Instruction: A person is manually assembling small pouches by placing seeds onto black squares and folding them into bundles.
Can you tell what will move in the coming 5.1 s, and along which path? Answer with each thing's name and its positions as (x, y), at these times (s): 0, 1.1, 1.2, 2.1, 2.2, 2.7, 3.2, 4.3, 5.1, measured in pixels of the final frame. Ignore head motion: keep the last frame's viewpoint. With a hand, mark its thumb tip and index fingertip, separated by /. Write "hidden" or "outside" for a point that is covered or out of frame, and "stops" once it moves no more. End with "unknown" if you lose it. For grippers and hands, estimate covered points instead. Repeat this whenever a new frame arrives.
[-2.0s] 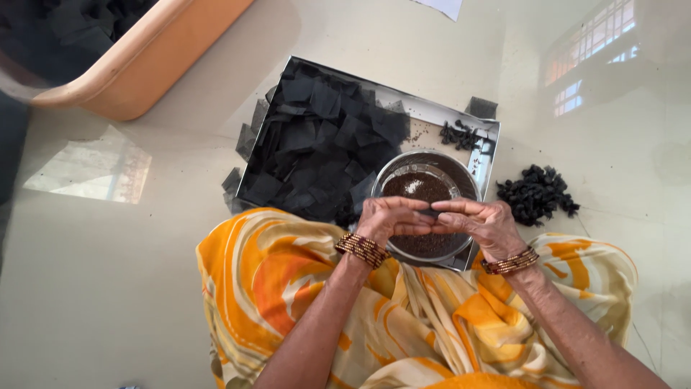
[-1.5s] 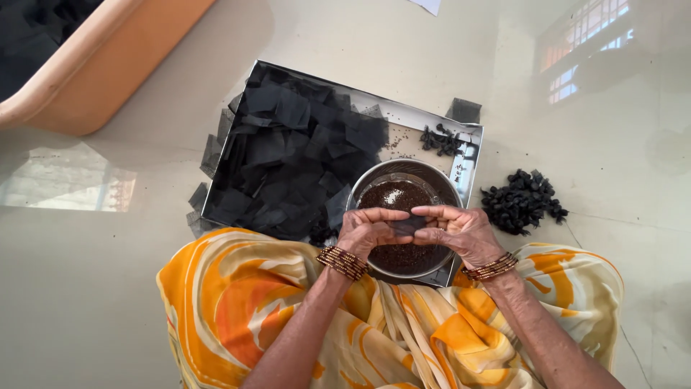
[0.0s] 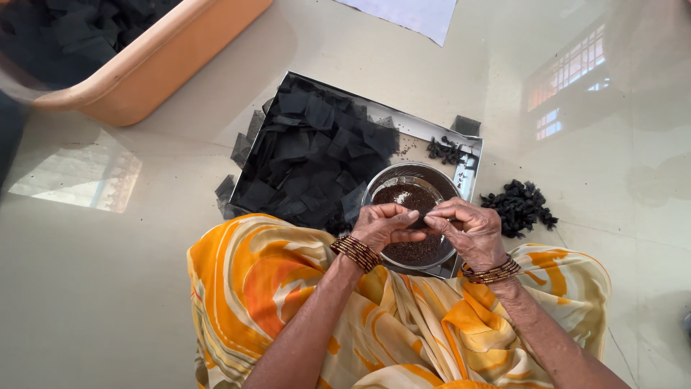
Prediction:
black mesh square: (419, 220) (423, 213) (423, 214) (422, 224) (417, 231) (415, 240) (418, 239) (425, 238) (425, 241)
left hand: (412, 213)/(415, 216) (408, 208)/(408, 204) (409, 210)/(410, 205) (411, 219)/(412, 215) (408, 223)/(408, 221) (403, 230)/(402, 228) (407, 232)/(407, 230) (412, 237)/(417, 230) (416, 232)/(417, 233)

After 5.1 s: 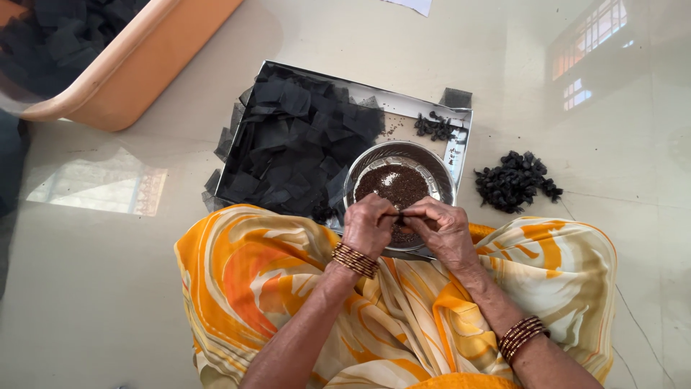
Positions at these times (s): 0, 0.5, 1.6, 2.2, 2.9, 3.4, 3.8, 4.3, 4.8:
black mesh square: (399, 220) (397, 219) (396, 220) (404, 213) (403, 213) (409, 220) (412, 227) (414, 237) (427, 244)
left hand: (392, 212)/(393, 213) (387, 219)/(391, 215) (384, 211)/(386, 208) (398, 207)/(388, 199) (401, 204)/(404, 203) (409, 217)/(408, 215) (411, 221)/(406, 222) (410, 232)/(407, 231) (421, 251)/(419, 247)
right hand: (407, 221)/(402, 210) (401, 223)/(395, 208) (393, 225)/(396, 221) (410, 216)/(410, 218) (402, 217)/(397, 212) (414, 221)/(409, 216) (414, 237)/(405, 228) (441, 250)/(416, 231) (433, 244)/(439, 247)

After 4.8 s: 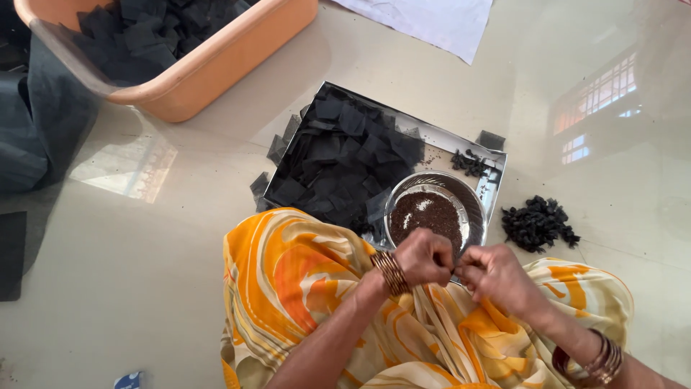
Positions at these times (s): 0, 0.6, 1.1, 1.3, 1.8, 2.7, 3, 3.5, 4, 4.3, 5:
black mesh square: (453, 269) (451, 262) (458, 274) (456, 273) (454, 255) (453, 267) (453, 255) (443, 263) (444, 248) (449, 244) (442, 250)
left hand: (449, 275)/(448, 271) (447, 264)/(445, 262) (451, 269)/(452, 266) (451, 272)/(452, 275) (454, 253)/(456, 258) (444, 262)/(447, 263) (449, 254)/(449, 255) (437, 255)/(438, 265) (440, 249)/(441, 251) (447, 246)/(447, 247) (440, 248)/(438, 245)
right hand: (458, 270)/(463, 274) (467, 281)/(455, 242) (469, 287)/(468, 269) (467, 269)/(466, 283) (468, 275)/(467, 245) (455, 263)/(460, 277) (477, 268)/(467, 243) (450, 261)/(451, 273) (468, 260)/(450, 237) (455, 241)/(453, 243) (445, 245)/(446, 251)

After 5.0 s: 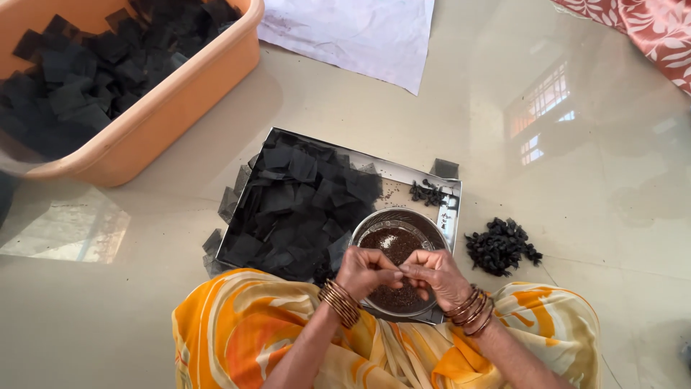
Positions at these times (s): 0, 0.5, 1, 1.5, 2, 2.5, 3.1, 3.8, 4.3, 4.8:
black mesh square: (402, 274) (430, 189) hidden hidden hidden hidden hidden hidden hidden hidden
black mesh square: hidden hidden (332, 231) (353, 242) (363, 258) (382, 256) (383, 265) (396, 271) (400, 281) (405, 278)
left hand: (398, 273)/(396, 271) (328, 241)/(326, 240) (347, 257)/(345, 249) (363, 243)/(365, 243) (367, 257)/(370, 254) (379, 263)/(379, 257) (384, 270)/(390, 261) (384, 270)/(383, 266) (394, 270)/(384, 270) (399, 277)/(389, 274)
right hand: (404, 268)/(406, 274) (430, 187)/(432, 194) (417, 171)/(421, 174) (398, 269)/(398, 258) (398, 283)/(393, 282) (401, 257)/(398, 256) (400, 263)/(396, 260) (409, 274)/(410, 274) (406, 275)/(408, 276) (418, 271)/(417, 268)

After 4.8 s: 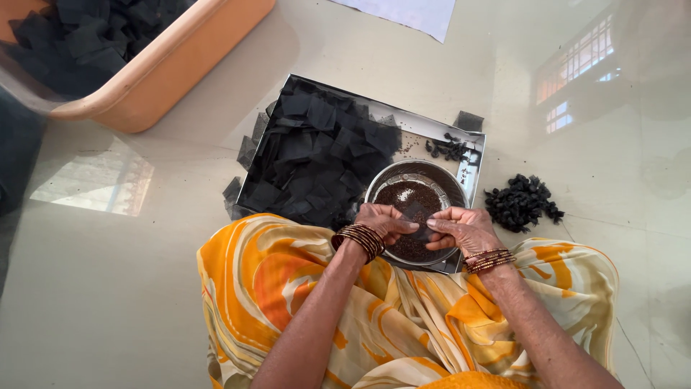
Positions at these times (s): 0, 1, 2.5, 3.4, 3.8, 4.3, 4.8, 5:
black mesh square: (420, 228) (412, 213) (415, 221) (413, 224) (416, 226) (417, 222) (417, 215) (416, 216)
left hand: (414, 227)/(404, 224) (399, 213)/(403, 205) (406, 217)/(407, 214) (406, 215)/(403, 215) (403, 218)/(407, 215) (397, 225)/(408, 208) (408, 216)/(408, 211) (410, 222)/(408, 214)
right hand: (433, 222)/(432, 220) (412, 248)/(412, 244) (428, 213)/(423, 208) (423, 224)/(420, 218) (426, 222)/(420, 216) (434, 232)/(421, 214) (429, 216)/(422, 209) (421, 218)/(418, 211)

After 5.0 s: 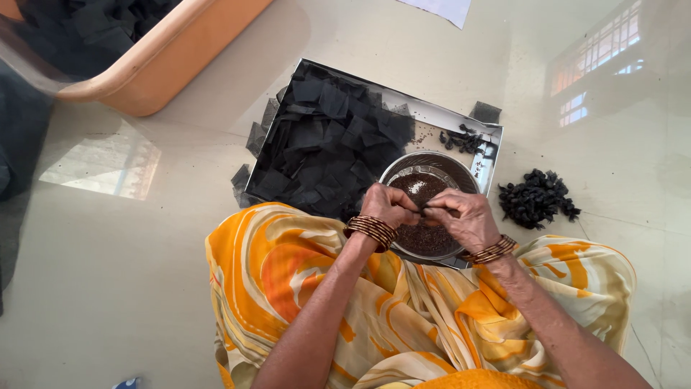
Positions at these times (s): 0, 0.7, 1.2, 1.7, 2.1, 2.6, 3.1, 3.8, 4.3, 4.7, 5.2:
black mesh square: (423, 210) (424, 203) (420, 203) (417, 208) (416, 211) (417, 214) (418, 220) (407, 209) (412, 216) (416, 207) (425, 218)
left hand: (416, 216)/(415, 208) (419, 207)/(414, 203) (414, 207)/(415, 202) (405, 210)/(410, 205) (407, 214)/(408, 208) (404, 211)/(407, 211) (405, 211)/(407, 207) (399, 213)/(401, 203) (407, 212)/(412, 207) (410, 204)/(411, 195) (421, 221)/(426, 211)
right hand: (429, 212)/(425, 206) (429, 214)/(424, 199) (424, 210)/(423, 199) (420, 217)/(416, 201) (425, 217)/(420, 209) (424, 219)/(421, 214) (411, 230)/(417, 220) (415, 214)/(411, 211) (422, 217)/(415, 213) (422, 206)/(424, 209) (432, 221)/(430, 216)

